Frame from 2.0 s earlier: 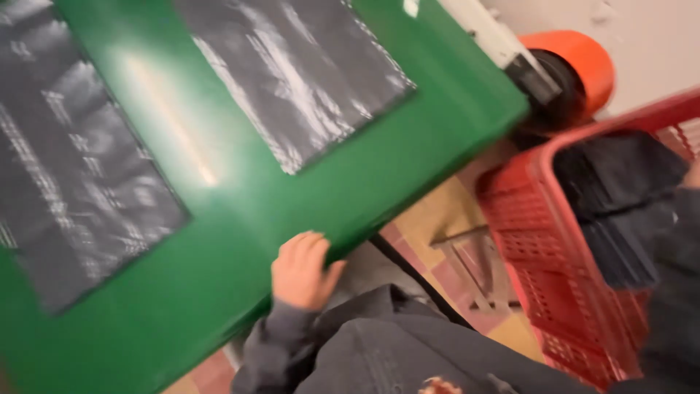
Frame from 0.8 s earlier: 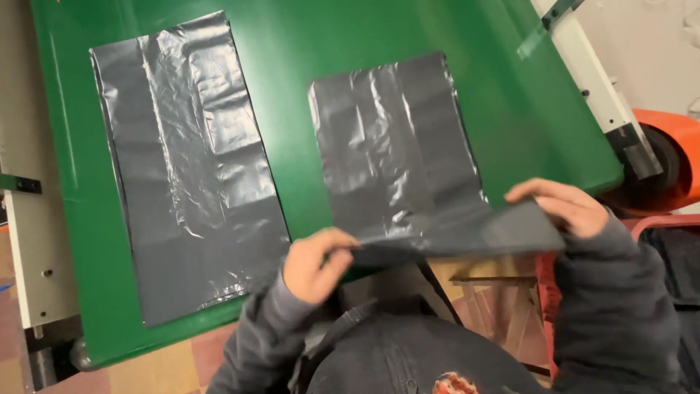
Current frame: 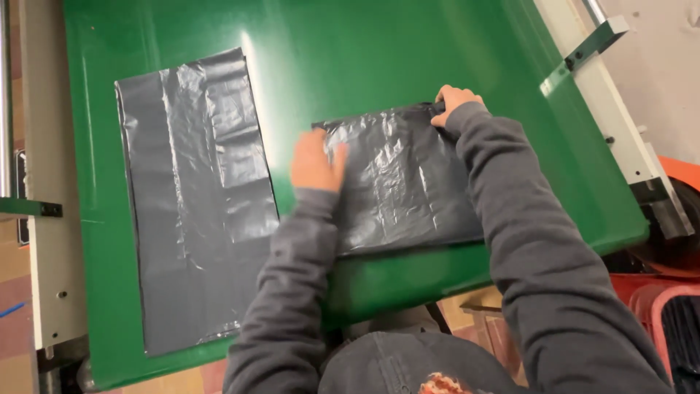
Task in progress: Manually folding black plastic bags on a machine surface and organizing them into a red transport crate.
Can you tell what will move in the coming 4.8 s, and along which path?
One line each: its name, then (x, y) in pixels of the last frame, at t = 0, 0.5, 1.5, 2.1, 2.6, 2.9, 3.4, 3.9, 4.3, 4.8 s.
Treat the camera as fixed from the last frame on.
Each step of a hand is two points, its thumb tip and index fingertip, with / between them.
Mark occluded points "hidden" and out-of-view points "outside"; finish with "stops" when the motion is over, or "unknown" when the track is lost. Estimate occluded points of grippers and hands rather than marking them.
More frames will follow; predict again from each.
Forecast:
black plastic bag: (399, 181) (405, 209) (420, 223) (447, 212) (430, 225) stops
black plastic bag: (197, 202) (197, 202) (197, 202) (197, 202) (197, 202) (181, 217) (242, 271) (279, 204) (271, 197) (262, 227)
left hand: (345, 145)/(326, 134) (293, 181)/(338, 175) (390, 279)/(388, 273) (424, 194)/(403, 195) (278, 319)/(240, 283) (253, 312)/(237, 302) outside/(190, 389) (182, 179)/(172, 176) (210, 183)/(196, 177) (144, 238)/(195, 219)
right hand: (433, 121)/(440, 101) (474, 208)/(469, 205) (400, 279)/(387, 253) (473, 228)/(459, 216) (332, 286)/(317, 253) (270, 299)/(249, 258) (370, 308)/(364, 300) (301, 136)/(304, 121) (285, 144)/(285, 126) (312, 229)/(300, 229)

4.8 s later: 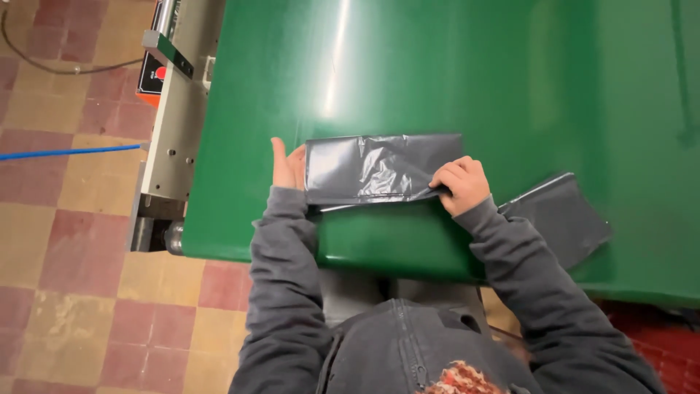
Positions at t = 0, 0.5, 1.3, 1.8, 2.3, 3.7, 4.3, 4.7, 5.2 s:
black plastic bag: (560, 219) (560, 219) (560, 219) (577, 234) (675, 285) hidden hidden hidden hidden
black plastic bag: (383, 170) (400, 180) (425, 186) (565, 221) (627, 257) hidden hidden hidden hidden
black plastic bag: hidden hidden hidden hidden hidden (663, 47) (586, 153) (597, 170) (562, 200)
left hand: (275, 141)/(319, 139) (355, 225)/(352, 220) (415, 178)/(407, 170) (563, 194)/(542, 181) (667, 272)/(698, 258) (548, 305)/(557, 282) (520, 304)/(544, 259) (517, 281)/(539, 263) (470, 220)/(471, 212)
right hand: (444, 188)/(436, 184) (376, 240)/(368, 216) (450, 201)/(461, 188) (609, 227)/(656, 216) outside outside (623, 239)/(682, 241) (647, 260)/(676, 256) (691, 278)/(660, 255)

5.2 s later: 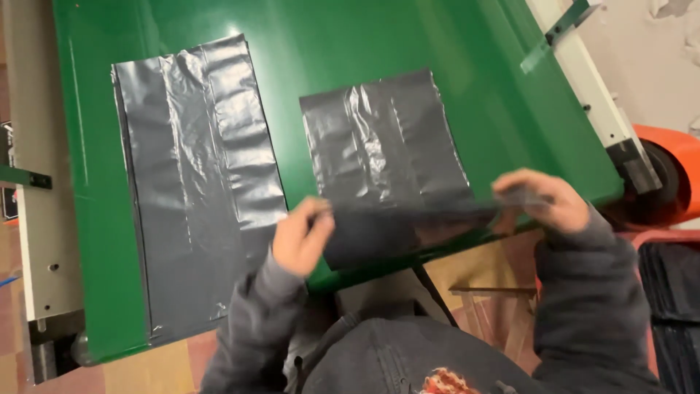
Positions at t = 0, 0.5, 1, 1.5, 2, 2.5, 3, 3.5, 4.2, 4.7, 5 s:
black plastic bag: (388, 175) (382, 165) (373, 160) (381, 176) (388, 196) (425, 199) (418, 208) stops
black plastic bag: (199, 186) (199, 186) (199, 186) (199, 186) (199, 186) (199, 186) (199, 186) (186, 228) (285, 206) (281, 187) (279, 192)
left hand: (330, 220)/(330, 212) (315, 124)/(306, 125) (335, 145)/(355, 150) (303, 171)/(295, 163) (350, 243)/(349, 239) (400, 190)/(391, 191) (389, 218)/(362, 197) (208, 343)/(178, 325) (181, 206)/(197, 195) (232, 255)/(212, 248) (262, 230)/(239, 211)
right hand: (525, 199)/(499, 189) (416, 102)/(434, 82) (394, 97)/(398, 83) (436, 188)/(430, 183) (392, 241)/(377, 217) (447, 209)/(436, 200) (438, 234)/(455, 231) (274, 326)/(246, 293) (335, 160)/(340, 149) (310, 124)/(314, 111) (311, 133)/(311, 117)

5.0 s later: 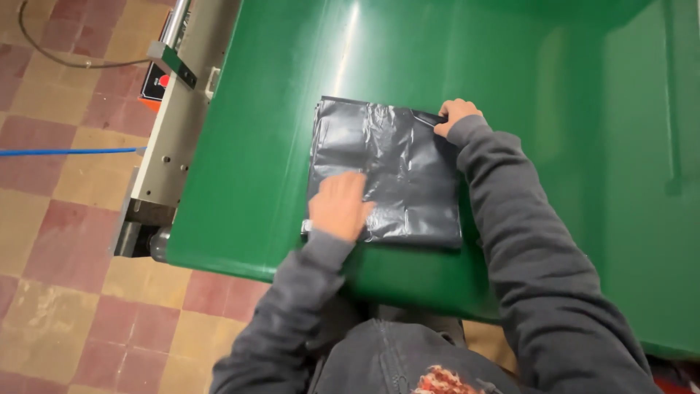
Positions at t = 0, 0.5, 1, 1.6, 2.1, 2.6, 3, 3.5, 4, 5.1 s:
black plastic bag: (538, 253) (538, 253) (538, 253) (538, 253) (538, 253) (521, 236) (518, 242) outside outside hidden
black plastic bag: (385, 173) (377, 193) (383, 208) (411, 208) (435, 223) (518, 229) (514, 235) outside outside hidden
left hand: (372, 205)/(363, 179) (271, 148)/(322, 151) (317, 241)/(320, 233) (385, 193)/(369, 187) (421, 214)/(413, 206) (516, 195)/(496, 184) (518, 210)/(505, 192) (593, 317)/(625, 297) (484, 298)/(501, 290) (477, 328)/(493, 294)
right hand: (437, 130)/(444, 114) (438, 217)/(432, 211) (368, 264)/(361, 227) (434, 231)/(427, 216) (442, 245)/(460, 227) (555, 235)/(582, 231) (550, 237)/(581, 218) outside outside (606, 280)/(666, 282)

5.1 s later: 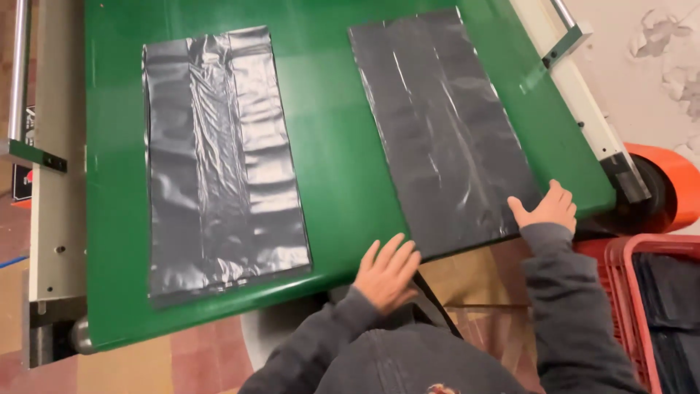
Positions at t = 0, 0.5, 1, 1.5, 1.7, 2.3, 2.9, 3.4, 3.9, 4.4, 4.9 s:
black plastic bag: (443, 131) (433, 133) (413, 177) (403, 161) (400, 160) (405, 181) (410, 175) (411, 181) (409, 191) (413, 184) (424, 184)
left hand: (416, 292)/(414, 256) (419, 244)/(428, 223) (358, 206)/(355, 204) (334, 120)/(326, 124) (331, 120)/(321, 124) (306, 149)/(345, 152) (403, 177)/(392, 151) (361, 233)/(360, 213) (361, 173)/(379, 190) (383, 180)/(369, 181) (335, 272)/(302, 229)
right hand: (512, 201)/(555, 183) (525, 194)/(541, 173) (508, 196)/(508, 181) (441, 109)/(455, 77) (435, 106)/(446, 78) (466, 182)/(462, 178) (406, 188)/(405, 151) (399, 222)/(402, 175) (426, 215)/(417, 213) (439, 192)/(427, 182) (377, 241)/(388, 205)

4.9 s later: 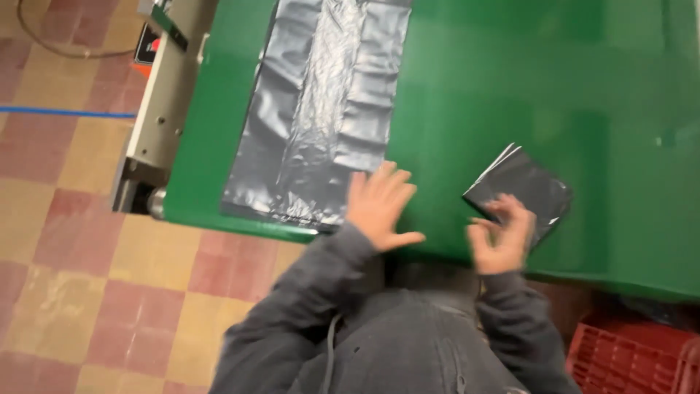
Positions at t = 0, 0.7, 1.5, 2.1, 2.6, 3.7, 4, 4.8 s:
black plastic bag: (518, 192) (518, 192) (518, 192) (518, 192) (518, 192) (530, 197) (533, 198) outside
black plastic bag: (323, 104) (332, 138) (387, 133) (374, 137) (370, 141) (523, 178) (538, 194) outside
left hand: (421, 238)/(408, 184) (292, 252)/(300, 228) (328, 73)/(319, 70) (285, 100)/(330, 108) (314, 181)/(314, 172) (505, 151)/(492, 145) (540, 178)/(514, 163) (534, 243)/(545, 221)
right hand: (470, 226)/(498, 196) (380, 247)/(371, 240) (427, 78)/(435, 62) (434, 131)/(429, 121) (371, 186)/(357, 155) (546, 181)/(596, 170) (572, 194)/(615, 187) outside

